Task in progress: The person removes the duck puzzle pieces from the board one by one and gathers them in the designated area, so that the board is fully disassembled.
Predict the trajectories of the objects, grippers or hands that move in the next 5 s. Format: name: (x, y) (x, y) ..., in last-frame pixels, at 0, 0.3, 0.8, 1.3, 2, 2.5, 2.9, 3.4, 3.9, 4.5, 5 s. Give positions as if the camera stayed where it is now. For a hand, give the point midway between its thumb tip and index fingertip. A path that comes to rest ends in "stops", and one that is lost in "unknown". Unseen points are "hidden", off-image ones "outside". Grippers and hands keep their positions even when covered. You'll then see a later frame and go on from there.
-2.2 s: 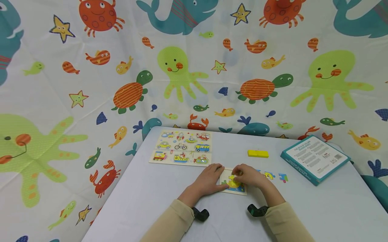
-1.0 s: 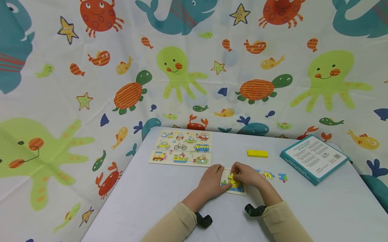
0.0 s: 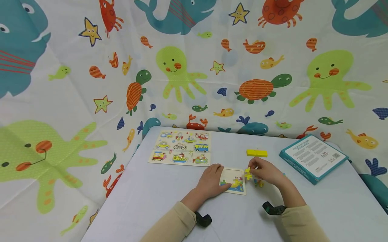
yellow duck-body center puzzle piece: (248, 174) (259, 174) (270, 179) (270, 183) stops
right hand: (246, 170) (257, 170) (267, 175) (268, 179) (268, 181) (263, 177) (248, 175) (235, 178) (234, 181) (234, 179) (235, 176)

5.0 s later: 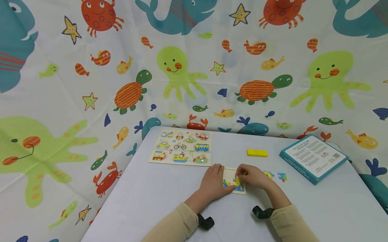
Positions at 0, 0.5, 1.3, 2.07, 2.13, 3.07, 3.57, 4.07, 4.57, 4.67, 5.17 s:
yellow and pink side puzzle piece: (239, 179) (247, 175) (280, 179) (287, 188) stops
right hand: (235, 177) (244, 172) (269, 174) (283, 184) (283, 185) (275, 181) (251, 176) (230, 177) (221, 180) stops

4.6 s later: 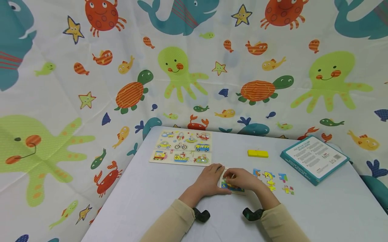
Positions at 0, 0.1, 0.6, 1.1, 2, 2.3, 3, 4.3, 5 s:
green and blue corner puzzle piece: (224, 184) (224, 184) (224, 184) (225, 184) (226, 182) (232, 180) (254, 182) (260, 194) (260, 196)
right hand: (222, 180) (222, 181) (222, 182) (222, 182) (224, 178) (231, 175) (251, 178) (258, 191) (247, 183)

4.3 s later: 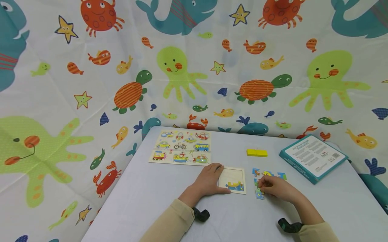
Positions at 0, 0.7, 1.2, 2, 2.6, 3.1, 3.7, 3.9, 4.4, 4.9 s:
yellow and blue edge puzzle piece: (232, 186) (232, 186) (232, 186) (231, 186) (231, 186) (231, 185) (237, 181) (245, 180) (265, 184) (272, 195)
right hand: (257, 190) (246, 182) (232, 180) (227, 184) (227, 185) (228, 183) (234, 179) (242, 177) (262, 182) (269, 192)

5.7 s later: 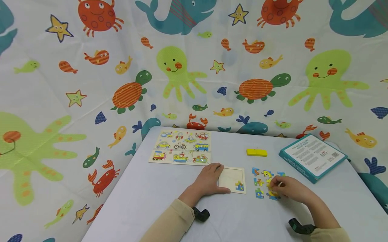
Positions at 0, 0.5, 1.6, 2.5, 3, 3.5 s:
blue corner puzzle piece with yellow patch: (239, 186) (239, 186) (239, 188) (239, 187) (251, 184) (272, 186)
right hand: (269, 190) (247, 181) (234, 186) (236, 183) (249, 178) (268, 181)

